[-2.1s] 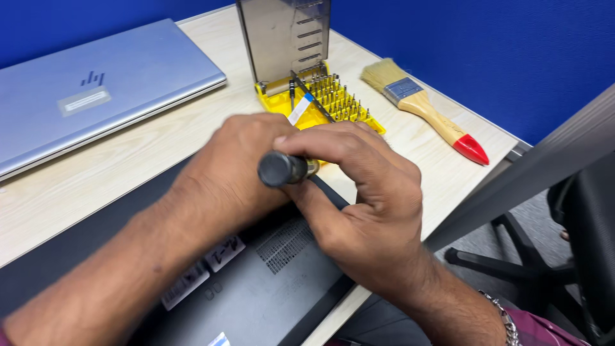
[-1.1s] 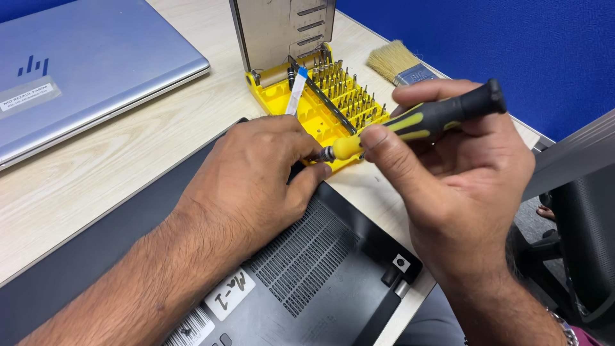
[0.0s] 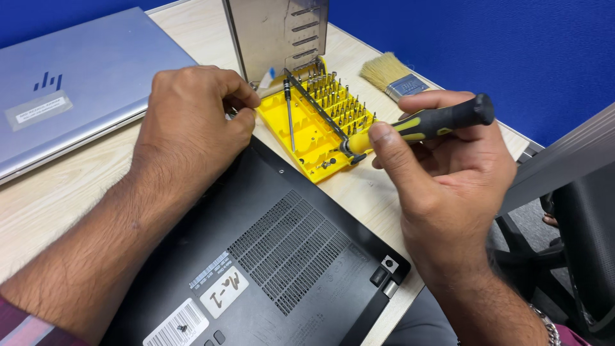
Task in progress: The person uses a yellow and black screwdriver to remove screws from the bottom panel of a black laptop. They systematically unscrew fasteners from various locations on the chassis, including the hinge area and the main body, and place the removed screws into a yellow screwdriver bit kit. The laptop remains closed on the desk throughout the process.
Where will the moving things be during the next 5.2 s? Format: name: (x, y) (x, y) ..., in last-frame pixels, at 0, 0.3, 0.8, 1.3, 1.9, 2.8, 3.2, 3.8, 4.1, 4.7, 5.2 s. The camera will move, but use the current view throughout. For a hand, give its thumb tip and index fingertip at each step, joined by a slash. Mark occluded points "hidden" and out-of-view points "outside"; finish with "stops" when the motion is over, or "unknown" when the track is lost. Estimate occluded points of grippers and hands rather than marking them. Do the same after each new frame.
yellow and black screwdriver: (411, 129) (415, 126) (440, 120) (465, 114) (467, 111) (484, 120) (453, 104) (415, 109) (413, 113) (423, 110) (432, 96)
white ribbon cable with blue tip: (259, 88) (248, 97) (232, 116) (217, 135) stops
yellow screwdriver bit kit with clear lid: (315, 117) (315, 117) (315, 117) (328, 117) (333, 118) (339, 117) (338, 124) (337, 125) (338, 123) (333, 128) (333, 128)
left hand: (242, 111)/(248, 105) (225, 117)/(232, 110) (273, 121)/(268, 113) (332, 135)/(319, 122) (358, 160)/(335, 129) (368, 169)/(344, 131) (375, 185)/(359, 152) (375, 190)/(361, 155) (378, 188)/(360, 155) (351, 164)/(344, 144) (353, 139)/(342, 136)
right hand: (381, 132)/(409, 110) (385, 130)/(415, 107) (405, 118)/(434, 103) (442, 108)/(464, 97) (447, 111)/(465, 89) (477, 113)/(487, 95) (471, 100)/(462, 95) (429, 104)/(422, 102) (431, 105)/(424, 99) (429, 100)/(418, 107) (462, 87)/(444, 97)

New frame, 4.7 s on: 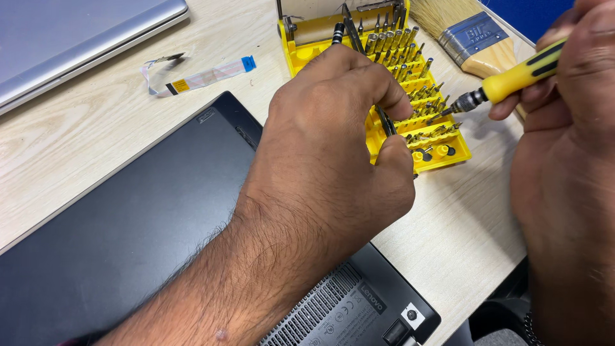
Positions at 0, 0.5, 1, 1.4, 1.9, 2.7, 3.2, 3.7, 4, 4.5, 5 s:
yellow and black screwdriver: (540, 65) (558, 40) (502, 76) (147, 291) outside hidden hidden hidden hidden hidden hidden
tiny black screw: hidden (423, 99) (297, 180) hidden hidden hidden outside outside hidden hidden hidden
left hand: (397, 149)/(391, 117) (409, 114)/(390, 106) (331, 228)/(293, 158) outside outside unknown
right hand: (559, 48)/(528, 60) outside/(582, 43) outside/(527, 47) unknown

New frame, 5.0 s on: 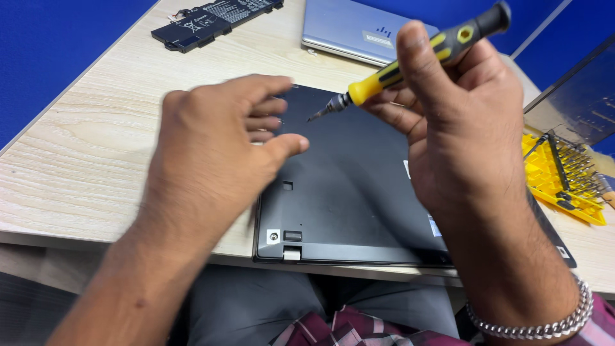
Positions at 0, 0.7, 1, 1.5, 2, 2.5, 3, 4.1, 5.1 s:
yellow and black screwdriver: (402, 69) (322, 30) (325, 42) (357, 55) (358, 69) (375, 56) (391, 49) (378, 42) (387, 45)
tiny black screw: (307, 121) (289, 117) (292, 115) (315, 114) (316, 134) (329, 118) (349, 100) (330, 105) (339, 109)
left hand: (302, 146)/(286, 90) (289, 145)/(272, 123) (290, 148)/(273, 128) (306, 148)/(286, 130) (311, 152)/(290, 136) (312, 145)/(282, 138) (293, 143)/(263, 128) (284, 82)/(287, 90) (287, 76)/(284, 73)
right hand: (418, 33)/(415, 45) (311, 23)/(325, 4) (323, 23)/(330, 16) (382, 45)/(373, 45) (403, 64)/(393, 64) (411, 58)/(399, 58) (425, 50)/(412, 51) (393, 26)/(385, 45) (402, 33)/(397, 44)

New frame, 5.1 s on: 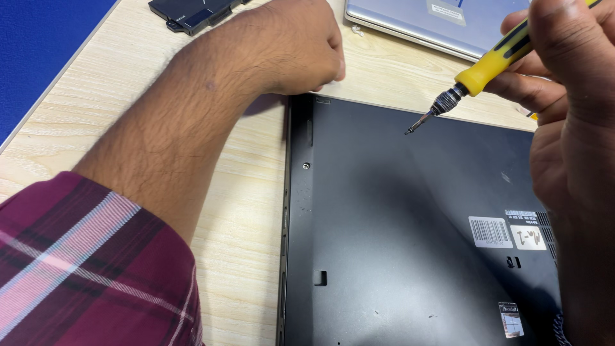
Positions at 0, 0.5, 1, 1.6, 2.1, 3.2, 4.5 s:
yellow and black screwdriver: (512, 45) (603, 37) outside outside outside outside outside
tiny black screw: (406, 133) (472, 110) (526, 158) (564, 192) (544, 200) (547, 194) hidden
left hand: (333, 68)/(328, 62) (304, 72)/(298, 67) (545, 293)/(501, 168) (606, 292)/(585, 207) (595, 282)/(589, 215) (607, 278)/(604, 205) (605, 171)/(568, 183)
right hand: (556, 30)/(528, 43) outside/(586, 56) outside outside outside outside outside

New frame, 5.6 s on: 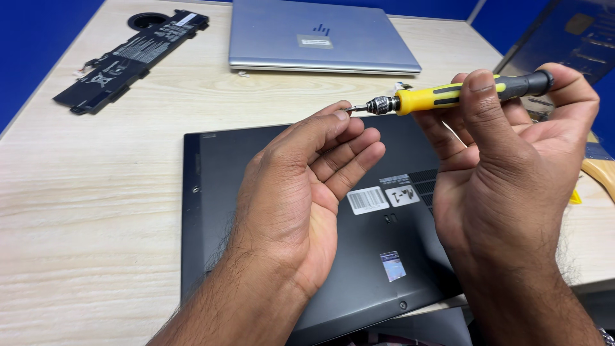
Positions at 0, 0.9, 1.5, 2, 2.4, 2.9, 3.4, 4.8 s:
yellow and black screwdriver: (450, 95) (571, 103) (585, 65) (563, 66) (551, 69) (538, 70) (548, 69) (548, 79)
tiny black screw: (347, 111) (443, 121) (504, 130) (497, 128) hidden hidden hidden hidden
left hand: (332, 120)/(349, 113) (444, 134)/(440, 129) (465, 124)/(469, 118) (466, 132)/(474, 126) (487, 125)/(499, 106) (531, 90)/(527, 95) (541, 99)/(542, 78) (526, 112)/(519, 83)
right hand: (483, 82)/(539, 67) outside (583, 45)/outside (548, 53)/outside (533, 56)/(608, 4) (561, 35)/(588, 11) (556, 29)/(598, 14) (550, 45)/(609, 38)

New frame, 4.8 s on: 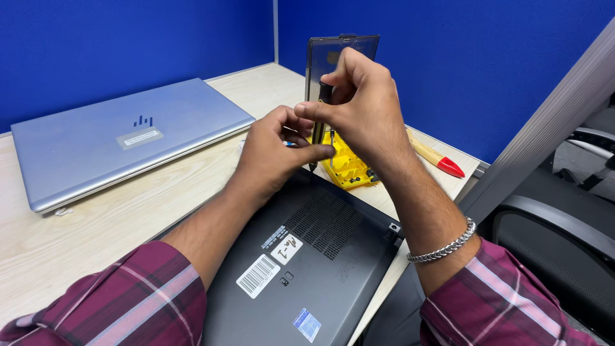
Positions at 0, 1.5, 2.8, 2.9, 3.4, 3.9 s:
yellow and black screwdriver: (320, 125) (311, 123) (325, 107) (309, 117) (267, 175) (233, 200)
left hand: (322, 150)/(309, 130) (314, 140)/(316, 128) (216, 143)/(223, 131) (184, 170)/(186, 163) (23, 315)/(32, 303) outside/(5, 329)
right hand: (306, 104)/(333, 93) (311, 101)/(320, 90) (329, 79)/(348, 64) (324, 82)/(346, 67) (281, 143)/(295, 128) (243, 163)/(261, 142)

